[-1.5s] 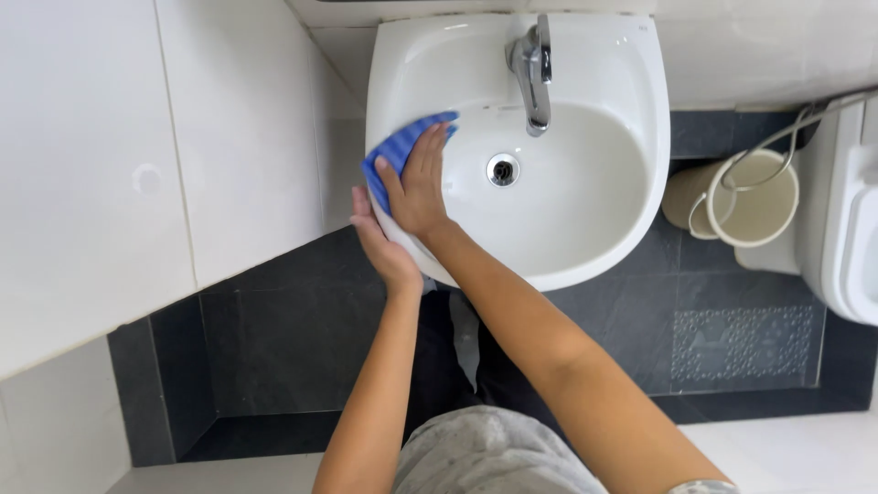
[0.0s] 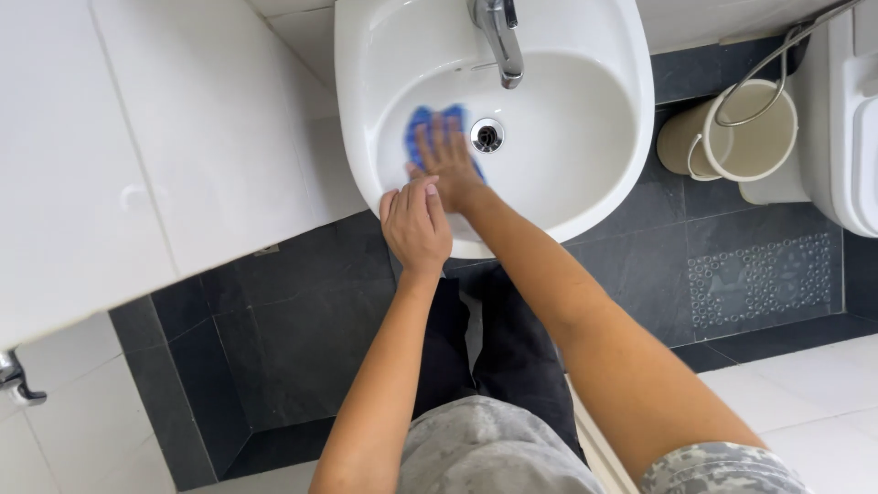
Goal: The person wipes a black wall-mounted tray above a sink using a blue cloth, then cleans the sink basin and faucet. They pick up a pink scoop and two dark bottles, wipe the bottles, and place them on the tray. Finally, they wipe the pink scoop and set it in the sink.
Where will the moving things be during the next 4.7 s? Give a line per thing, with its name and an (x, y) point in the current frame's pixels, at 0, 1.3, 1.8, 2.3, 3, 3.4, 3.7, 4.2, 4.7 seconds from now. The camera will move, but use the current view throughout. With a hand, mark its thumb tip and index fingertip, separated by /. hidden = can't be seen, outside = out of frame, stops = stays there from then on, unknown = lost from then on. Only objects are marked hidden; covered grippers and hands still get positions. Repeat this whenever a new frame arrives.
blue striped cloth: (436, 140) outside (616, 195) (642, 365) outside outside outside outside outside
left hand: (430, 189)/(434, 181) (433, 185)/(433, 168) (439, 188)/(444, 178) (646, 340)/(640, 290) outside outside outside outside outside
right hand: (417, 172)/(431, 126) (539, 19)/outside (605, 187)/(630, 183) (696, 347)/(635, 335) outside outside outside outside outside

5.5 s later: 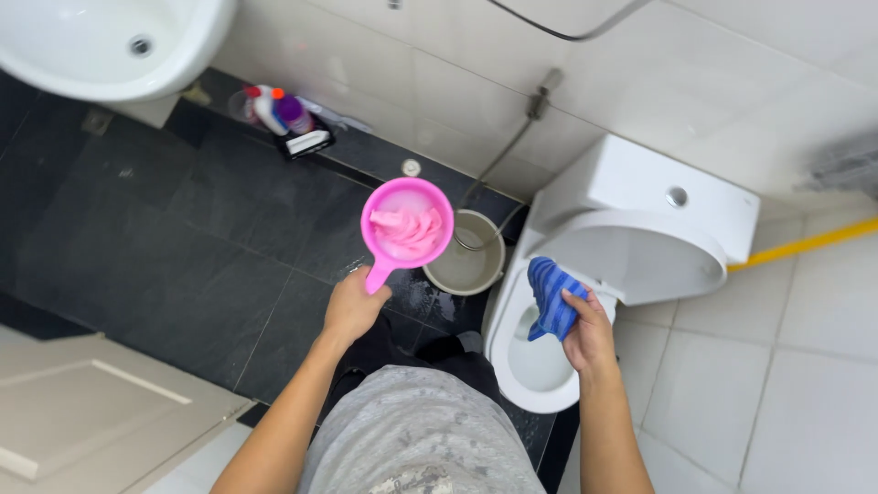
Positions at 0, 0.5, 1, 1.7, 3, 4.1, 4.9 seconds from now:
blue striped cloth: (553, 298) (337, 202) (186, 88) outside outside outside outside
pink scoop with pink rag: (407, 224) (231, 191) (10, 34) outside outside stops
left hand: (388, 290)/(381, 284) (201, 246)/(203, 244) (7, 104)/(11, 107) outside outside outside outside
right hand: (568, 294)/(570, 281) (347, 185)/(347, 181) (193, 65)/(193, 62) outside outside outside outside

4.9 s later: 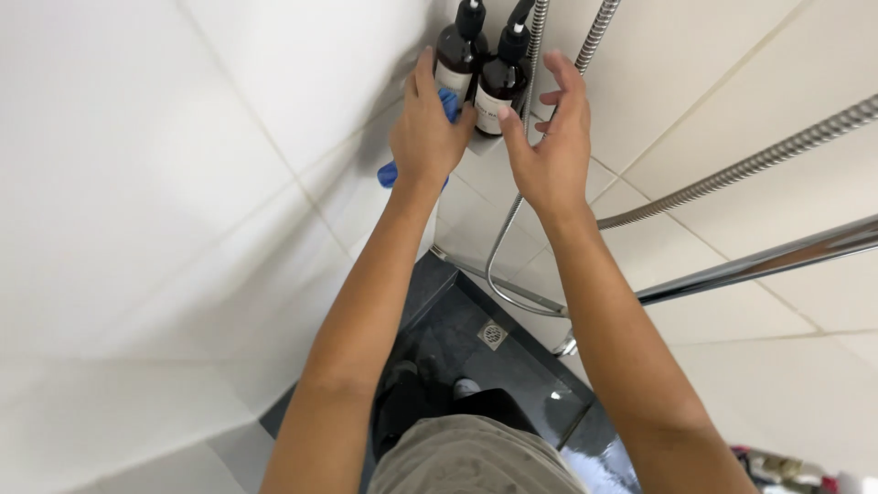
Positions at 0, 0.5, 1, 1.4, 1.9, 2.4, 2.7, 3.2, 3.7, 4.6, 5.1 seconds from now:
blue striped cloth: (436, 117) (512, 157) outside outside outside outside outside outside outside outside outside
dark pump bottle: (457, 62) (535, 119) outside outside outside outside outside outside outside outside outside
dark pump bottle: (499, 93) (622, 126) outside outside outside outside outside outside stops
left hand: (469, 105)/(424, 44) (552, 173)/(520, 112) outside outside outside outside outside outside outside outside outside
right hand: (502, 111)/(558, 51) (571, 148)/(655, 116) outside outside outside outside outside outside outside outside outside

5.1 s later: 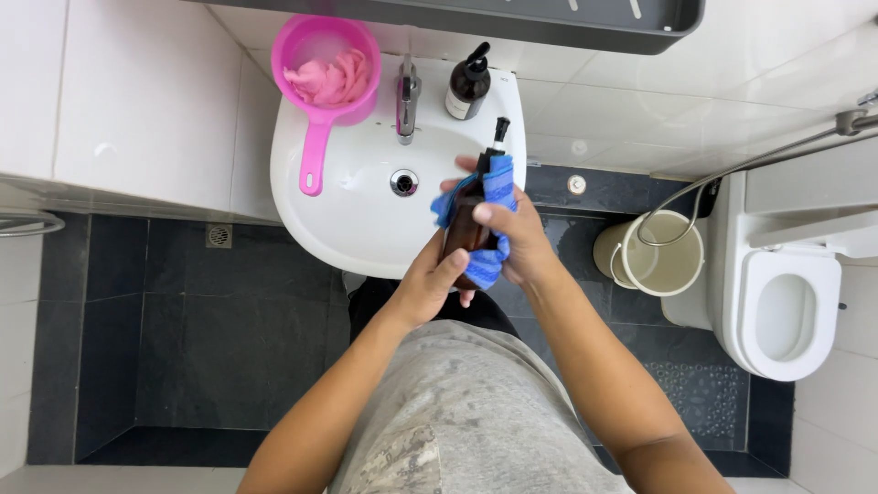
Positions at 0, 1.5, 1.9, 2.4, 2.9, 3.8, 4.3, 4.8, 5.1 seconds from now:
blue striped cloth: (491, 220) (475, 192) (477, 198) (452, 185) (455, 182) (522, 138) (455, 229) (414, 219) (391, 197)
dark pump bottle: (471, 222) (455, 193) (450, 182) (433, 173) (457, 256) (443, 247) (435, 222) (359, 157) outside
left hand: (460, 252)/(478, 229) (468, 220)/(436, 201) (440, 206)/(420, 177) (414, 189)/(417, 163) (456, 230)/(454, 208) (464, 253)/(443, 216) (441, 228)/(416, 205) (392, 183)/(338, 137) outside
right hand: (477, 211)/(471, 153) (491, 164)/(474, 159) (496, 159)/(448, 167) (469, 167)/(449, 159) (457, 142)/(443, 133) (507, 112)/(490, 109) (472, 200)/(444, 190) (426, 152)/(401, 150) (398, 146)/(384, 145)

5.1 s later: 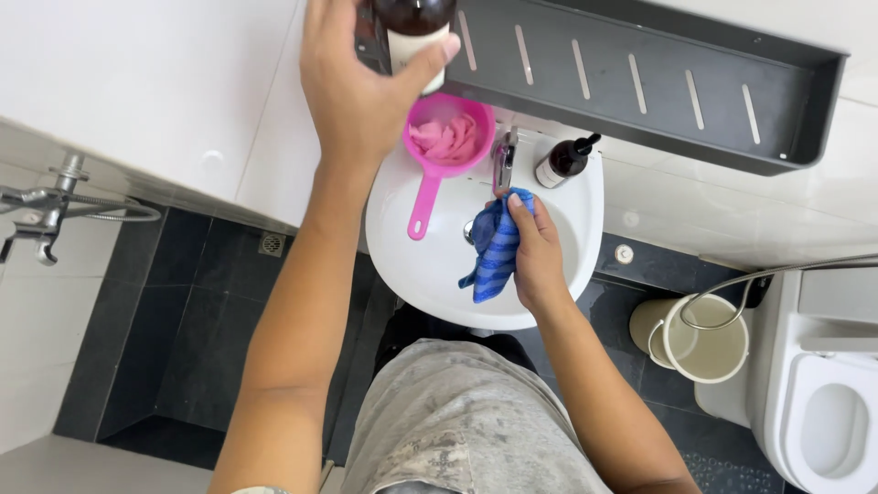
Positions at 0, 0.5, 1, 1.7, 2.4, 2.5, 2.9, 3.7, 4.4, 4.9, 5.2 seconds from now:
blue striped cloth: (495, 247) (474, 245) (476, 246) (594, 327) (597, 280) (564, 253) (552, 255) (563, 263) (568, 250) (610, 268) (612, 253)
dark pump bottle: (416, 30) outside outside hidden hidden hidden hidden hidden hidden hidden hidden
dark pump bottle: (561, 162) (561, 162) (561, 162) (610, 164) (569, 292) (553, 289) (547, 290) (553, 280) (573, 279) (616, 308) (611, 272)
left hand: (452, 56)/outside (428, 20)/outside (392, 40)/outside (621, 196)/(597, 140) (566, 262)/(570, 251) (536, 255)/(557, 251) (523, 260)/(535, 261) (532, 261)/(532, 256) (574, 265)/(559, 251) (611, 308)/(622, 313) (598, 274)/(593, 279)
right hand: (516, 202)/(498, 196) (490, 203)/(476, 201) (493, 206)/(480, 202) (618, 295)/(607, 289) (625, 266)/(614, 247) (577, 268)/(579, 237) (560, 268)/(560, 232) (574, 265)/(554, 255) (595, 237)/(570, 235) (621, 249)/(617, 230) (634, 252)/(614, 241)

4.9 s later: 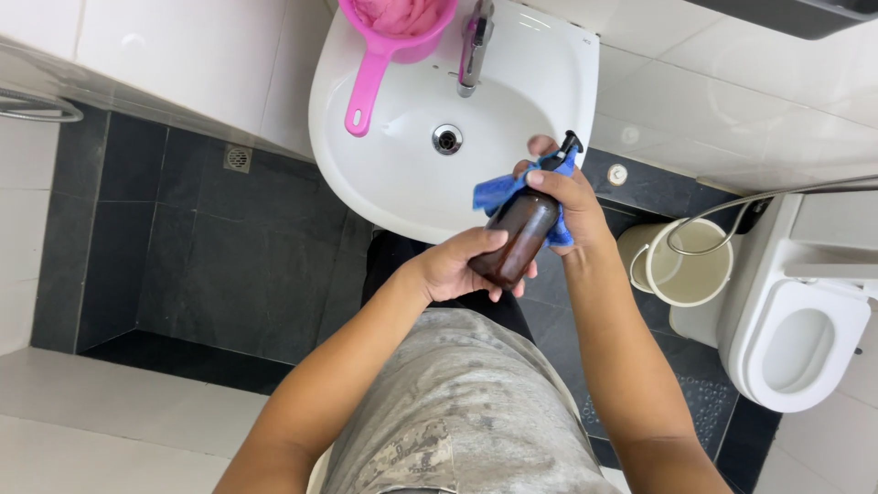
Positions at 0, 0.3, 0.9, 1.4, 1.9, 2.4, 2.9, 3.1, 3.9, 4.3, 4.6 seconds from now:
blue striped cloth: (521, 192) (528, 175) (524, 191) (538, 183) (546, 240) (531, 264) (511, 234) (517, 221) (498, 203) (501, 221) (544, 198)
dark pump bottle: (517, 236) (521, 196) (508, 204) (517, 200) (507, 253) (520, 217) (502, 199) (499, 186) (482, 169) (503, 176) (526, 259)
left hand: (509, 235)/(534, 244) (506, 197)/(510, 206) (503, 205)/(502, 219) (492, 199)/(499, 200) (469, 244)/(528, 258) (528, 219)/(513, 179) (506, 198)/(491, 155) (496, 187)/(482, 150) (474, 169)/(473, 140) (482, 169)/(482, 133) (546, 267)/(533, 218)
right hand: (533, 168)/(535, 147) (548, 173)/(536, 162) (535, 197)/(535, 167) (533, 182)/(531, 154) (543, 202)/(499, 190) (547, 192)/(549, 176) (550, 184)/(535, 166) (542, 183)/(534, 160) (501, 200)/(536, 147) (505, 210)/(535, 157) (550, 150)/(534, 131)

